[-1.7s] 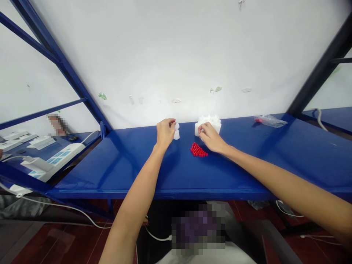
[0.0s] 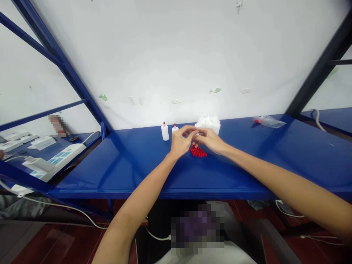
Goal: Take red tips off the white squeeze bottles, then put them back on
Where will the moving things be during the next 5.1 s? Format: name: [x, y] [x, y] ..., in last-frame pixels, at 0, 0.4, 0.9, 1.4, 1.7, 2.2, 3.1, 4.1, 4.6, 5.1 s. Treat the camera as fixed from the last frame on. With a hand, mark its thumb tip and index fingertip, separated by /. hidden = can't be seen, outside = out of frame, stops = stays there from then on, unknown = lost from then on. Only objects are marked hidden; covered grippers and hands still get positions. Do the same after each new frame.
left hand: [197, 131]/[198, 130] [196, 132]/[197, 127] [176, 115]/[176, 114] [175, 119]/[176, 118] [176, 119]/[176, 118] [188, 143]/[196, 142] [187, 144]/[201, 143] [190, 145]/[199, 145] stops
right hand: [192, 137]/[189, 135] [194, 132]/[192, 134] [201, 128]/[201, 119] [198, 128]/[199, 129] [194, 133]/[193, 129] [198, 136]/[197, 133] [200, 132]/[198, 131] [199, 133]/[197, 133] stops

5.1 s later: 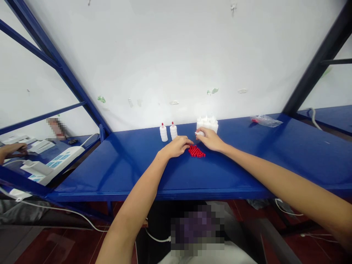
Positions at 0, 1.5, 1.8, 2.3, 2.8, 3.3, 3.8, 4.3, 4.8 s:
white squeeze bottle: [200, 135] [199, 136] [199, 136] [198, 136] [198, 137] [194, 136] [190, 146] [186, 140] [183, 139]
red bottle tip: hidden hidden [190, 143] [194, 135] [188, 144] [181, 153] [174, 163] stops
left hand: [189, 146]/[196, 146] [188, 144]/[192, 147] [188, 144]/[191, 146] [193, 134]/[194, 134] [194, 137]/[196, 136] [190, 134]/[190, 134] [187, 138]/[186, 129] [182, 130]/[184, 129] [189, 131]/[189, 130]
right hand: [197, 136]/[195, 136] [196, 137]/[194, 138] [196, 137]/[192, 137] [195, 138]/[193, 140] [193, 134]/[195, 141] [192, 132]/[193, 139] [194, 138]/[193, 135] [185, 137]/[185, 137] [194, 129]/[195, 140]

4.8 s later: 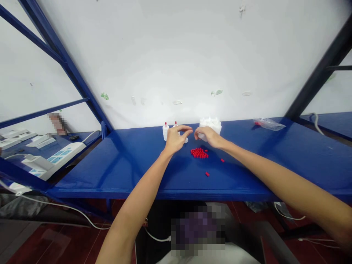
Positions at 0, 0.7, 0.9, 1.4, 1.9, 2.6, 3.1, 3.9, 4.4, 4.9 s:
white squeeze bottle: [202, 136] [196, 135] [194, 135] [197, 137] [199, 140] hidden hidden [199, 140] [200, 142] [202, 143]
left hand: [192, 131]/[192, 130] [194, 136]/[196, 131] [190, 131]/[191, 130] [183, 134]/[186, 131] [194, 136]/[198, 129] [197, 136]/[198, 130] [182, 130]/[184, 128] [197, 130]/[197, 129] [198, 135]/[200, 131] [198, 138]/[204, 131]
right hand: [198, 129]/[198, 140] [194, 132]/[195, 136] [192, 129]/[190, 131] [196, 129]/[194, 130] [193, 133]/[190, 134] [195, 133]/[193, 134] [199, 134]/[194, 132] [196, 132]/[193, 140] [195, 132]/[193, 138] [196, 136]/[200, 143]

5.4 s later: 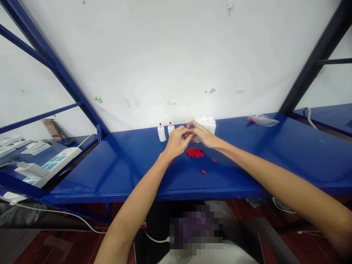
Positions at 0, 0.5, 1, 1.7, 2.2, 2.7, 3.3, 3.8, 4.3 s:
white squeeze bottle: [196, 138] [195, 137] [196, 136] [188, 131] [192, 131] [196, 137] [177, 126] [171, 130] hidden
left hand: [193, 134]/[194, 134] [193, 134]/[194, 134] [195, 135]/[196, 134] [186, 127]/[187, 128] [189, 129]/[189, 128] [194, 134]/[195, 134] [176, 124]/[175, 126] [177, 126]/[175, 129] [176, 165]/[169, 167]
right hand: [191, 132]/[188, 130] [190, 131]/[188, 129] [193, 131]/[189, 125] [188, 136]/[182, 127] [190, 137]/[188, 134] [189, 128]/[193, 139] [194, 130]/[194, 132] [191, 131]/[193, 138] [213, 160]/[220, 161]

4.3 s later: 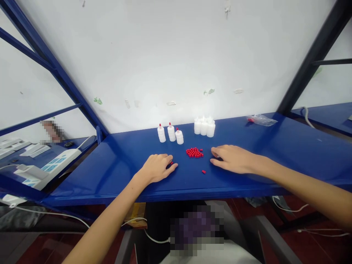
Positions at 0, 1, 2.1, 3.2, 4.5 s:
white squeeze bottle: [179, 137] hidden hidden [179, 137] [176, 130]
left hand: [176, 165]/[169, 167] [188, 133]/[188, 132] [193, 134]/[193, 133] [176, 125]/[177, 125] [183, 146]/[183, 145]
right hand: [213, 160]/[219, 161] [196, 133]/[192, 136] [188, 133]/[191, 140] [212, 119]/[212, 117] [193, 131]/[192, 134]

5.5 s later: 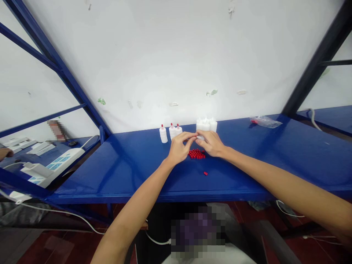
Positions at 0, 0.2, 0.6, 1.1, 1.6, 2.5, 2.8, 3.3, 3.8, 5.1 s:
white squeeze bottle: [201, 139] [201, 139] [197, 141] [184, 141] [178, 140] hidden hidden hidden hidden [177, 140]
white squeeze bottle: hidden hidden hidden hidden hidden [207, 144] [203, 143] [201, 146] [198, 144] hidden
left hand: [196, 138]/[199, 136] [194, 139]/[200, 136] [200, 141]/[200, 141] [186, 139]/[183, 140] [180, 140]/[178, 136] [187, 142]/[183, 152] [194, 143]/[196, 138] [195, 144]/[197, 142] [196, 140]/[195, 139] [206, 176]/[204, 171]
right hand: [195, 140]/[197, 141] [193, 141]/[197, 142] [193, 138]/[197, 146] [196, 135]/[200, 144] [195, 136]/[193, 142] [203, 151]/[205, 152] [193, 139]/[195, 142] [194, 141]/[200, 147] [193, 137]/[193, 141] [202, 132]/[203, 138]

